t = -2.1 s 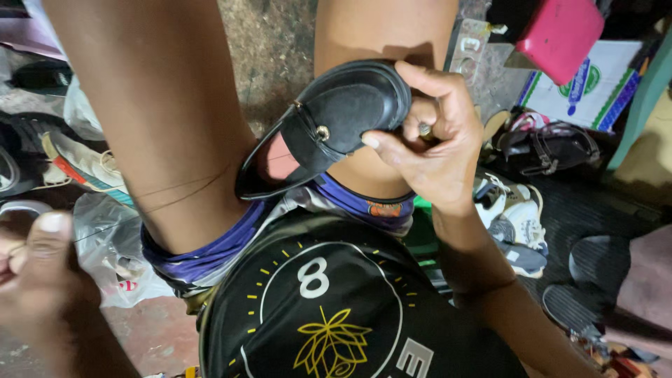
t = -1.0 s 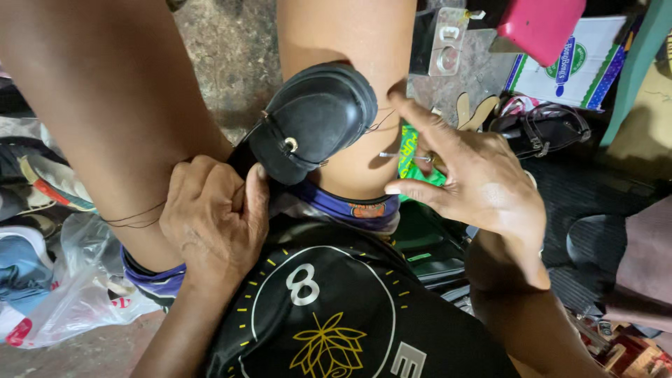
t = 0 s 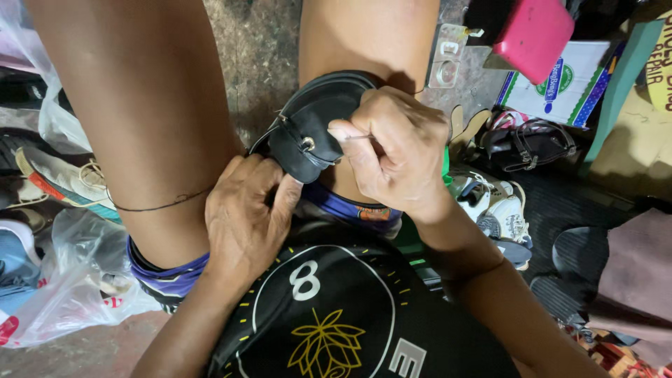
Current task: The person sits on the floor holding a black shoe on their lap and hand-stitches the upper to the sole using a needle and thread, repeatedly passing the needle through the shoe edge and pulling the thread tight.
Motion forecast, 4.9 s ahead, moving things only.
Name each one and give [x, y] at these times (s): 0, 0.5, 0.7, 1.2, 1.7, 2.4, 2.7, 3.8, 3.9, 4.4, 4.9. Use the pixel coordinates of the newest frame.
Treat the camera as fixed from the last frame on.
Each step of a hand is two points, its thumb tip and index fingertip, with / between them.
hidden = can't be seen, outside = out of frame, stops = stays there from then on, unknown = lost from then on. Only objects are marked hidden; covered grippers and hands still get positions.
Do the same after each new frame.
black loafer shoe: [310, 128] [326, 123] [352, 108] [342, 114] [307, 141] [352, 148] [384, 170] [366, 161] [363, 156] [379, 137] [378, 136]
brass-handled stitching awl: hidden hidden hidden hidden hidden hidden hidden hidden hidden [460, 140] [480, 117]
black stitching thread: [163, 204] [153, 196] [181, 160] hidden hidden hidden hidden hidden hidden hidden hidden
left hand: [296, 177]/[279, 186] [322, 157]/[293, 109] [375, 144]/[357, 61] [348, 153]/[320, 83] [83, 144]/outside unknown
right hand: [337, 119]/[364, 129] [412, 84]/[414, 110] [411, 80]/[413, 112] [429, 43]/[426, 64] [355, 118]/[373, 70] [406, 144]/[427, 104] [454, 164]/[468, 129] [432, 151]/[447, 118] [427, 141]/[443, 110] [413, 129]/[428, 110] [469, 125]/[443, 91]

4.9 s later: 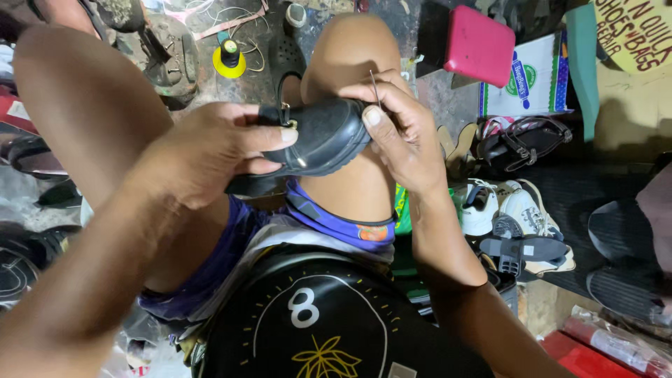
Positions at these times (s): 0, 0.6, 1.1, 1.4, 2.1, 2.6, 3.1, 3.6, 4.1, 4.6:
black loafer shoe: [310, 142] [316, 120] [287, 120] [278, 120] [271, 127] [290, 133] [297, 132] [299, 127] [304, 118] [297, 116]
brass-handled stitching awl: [378, 105] [381, 112] [370, 107] [365, 106] [358, 111] [370, 127] [363, 143] [365, 142] [374, 146] [372, 141]
left hand: [285, 134]/[288, 127] [297, 128]/[300, 129] [278, 106]/[276, 106] [273, 105]/[272, 98] [269, 103]/[270, 111] [274, 113]/[273, 126] [272, 116]/[272, 128] [278, 120]/[282, 134] [307, 147]/[323, 132] [308, 154]/[328, 127]
right hand: [367, 111]/[347, 96] [357, 112]/[352, 86] [346, 117]/[346, 71] [339, 118]/[343, 77] [329, 124]/[337, 81] [338, 145]/[348, 90] [373, 153]/[366, 134] [379, 154]/[366, 131] [387, 153]/[372, 132] [386, 151]/[373, 134]

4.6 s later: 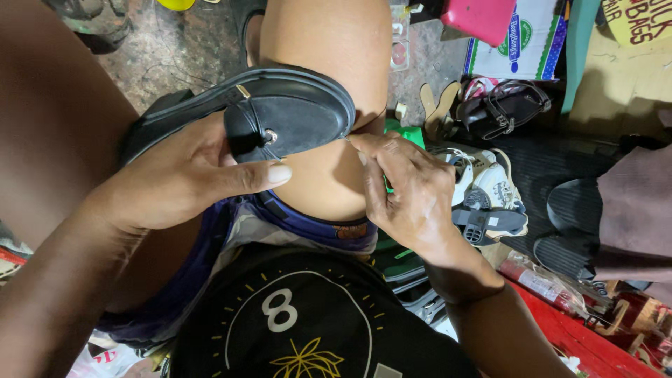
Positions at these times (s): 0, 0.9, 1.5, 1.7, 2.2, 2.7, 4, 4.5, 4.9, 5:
black loafer shoe: [262, 113] [255, 126] [242, 135] [223, 141] [230, 137] [230, 137] [230, 137] [230, 137] [248, 133] [251, 130]
brass-handled stitching awl: [357, 145] [354, 153] [372, 151] [375, 149] [376, 145] [379, 150] [371, 155] [376, 159] [380, 168] [370, 164]
black stitching thread: hidden hidden hidden hidden [210, 71] [184, 100] [37, 256] [129, 233] hidden hidden
left hand: [280, 173]/[304, 127] [236, 178]/[235, 148] [178, 141]/[185, 121] [154, 161]/[153, 143] [196, 101]/[214, 57] [111, 131]/[108, 112] [210, 217]/[198, 181] [117, 241]/[122, 244] [227, 173]/[230, 161] [228, 169]/[247, 147]
right hand: [372, 156]/[359, 139] [345, 150]/[353, 148] [352, 148]/[355, 153] [353, 150]/[358, 154] [355, 147]/[360, 150] [358, 151]/[363, 154] [367, 160]/[360, 152] [369, 163]/[362, 154] [361, 166]/[357, 153] [361, 167]/[359, 154]

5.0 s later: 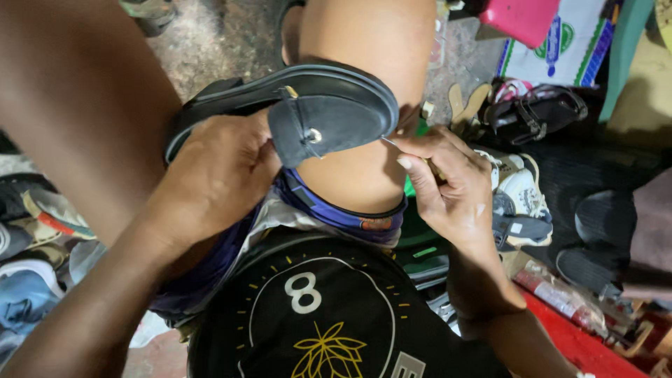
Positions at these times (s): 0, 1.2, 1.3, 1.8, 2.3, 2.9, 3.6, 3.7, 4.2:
black loafer shoe: [299, 110] [293, 111] [294, 111] [304, 114] [303, 108] [300, 109] [289, 119] [289, 119] [292, 112]
brass-handled stitching awl: [412, 153] [406, 144] [403, 143] [390, 141] [412, 138] [397, 132] [416, 160] stops
black stitching thread: hidden hidden hidden hidden hidden hidden [390, 146] [411, 159] hidden
left hand: [276, 146]/[295, 126] [275, 158]/[295, 158] [272, 158]/[284, 161] [287, 156]/[307, 151] [295, 150]/[317, 148] [280, 155]/[291, 164] [378, 182]/[393, 157] [392, 177]/[409, 147] [396, 168]/[417, 144]
right hand: [402, 155]/[402, 142] [380, 139]/[391, 135] [375, 137]/[386, 136] [385, 144]/[401, 139] [381, 137]/[423, 132] [380, 149]/[424, 146] [418, 161]/[443, 165] [414, 164]/[436, 166] [386, 148]/[398, 129]

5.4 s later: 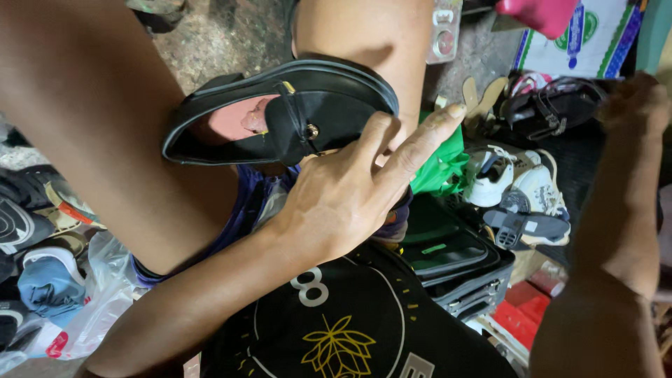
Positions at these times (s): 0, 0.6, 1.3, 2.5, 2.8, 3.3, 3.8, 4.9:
black loafer shoe: [281, 113] [279, 117] [284, 105] [267, 105] [275, 104] [281, 105] [286, 108] [292, 101]
brass-handled stitching awl: hidden hidden [422, 131] [421, 107] [423, 107] [425, 110] [423, 123] [417, 120]
black stitching thread: [494, 110] [413, 171] hidden hidden hidden hidden [111, 166] [57, 184]
left hand: [397, 164]/[453, 111] [416, 176]/[446, 106] [261, 165]/[258, 153] [250, 171]/[232, 137] [271, 158]/[267, 148] [243, 134]/[233, 138] [56, 203]/[65, 223] [235, 148]/[209, 148]
right hand: [618, 65]/[609, 61] [421, 157]/[429, 125] [371, 130]/[411, 77] [370, 113]/[406, 58] [370, 108]/[405, 58] [370, 114]/[405, 64] [368, 124]/[407, 72] [368, 124]/[409, 71]

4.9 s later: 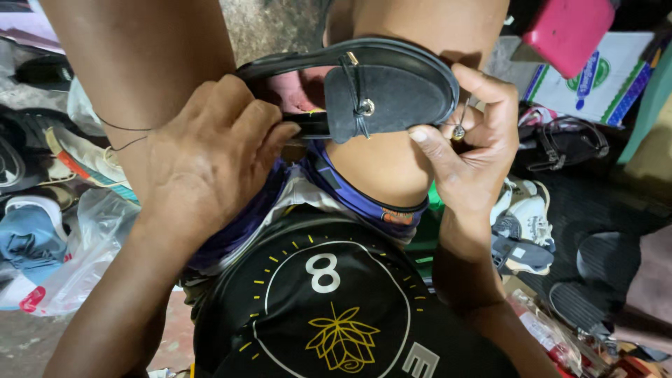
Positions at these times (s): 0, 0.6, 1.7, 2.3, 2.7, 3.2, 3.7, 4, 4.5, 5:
black loafer shoe: [349, 92] [360, 96] [354, 98] [361, 102] [372, 115] [391, 99] [373, 96] [369, 98] [363, 104] [357, 105]
brass-handled stitching awl: [458, 131] [493, 177] [464, 148] [483, 144] [494, 142] [473, 134] [454, 140] [459, 147] [461, 149] [452, 141]
black stitching thread: [124, 130] [154, 132] [159, 131] [164, 138] [357, 80] [357, 29] [346, 36] [347, 40] [366, 62] [357, 60]
left hand: [291, 127]/[267, 122] [314, 124]/[263, 149] [329, 146]/[309, 136] [315, 144]/[294, 146] [401, 158]/[384, 44] [406, 131]/[398, 23] [393, 138]/[385, 29] [394, 140]/[383, 38] [416, 137]/[398, 69] [421, 133]/[393, 60]
right hand: [410, 127]/[460, 85] [429, 181]/[491, 101] [431, 125]/[447, 140] [477, 122]/[471, 134] [546, 119]/[506, 122] [472, 150]/[479, 124] [456, 152]/[454, 125] [459, 155]/[454, 126] [467, 155]/[458, 128] [448, 132]/[449, 130]

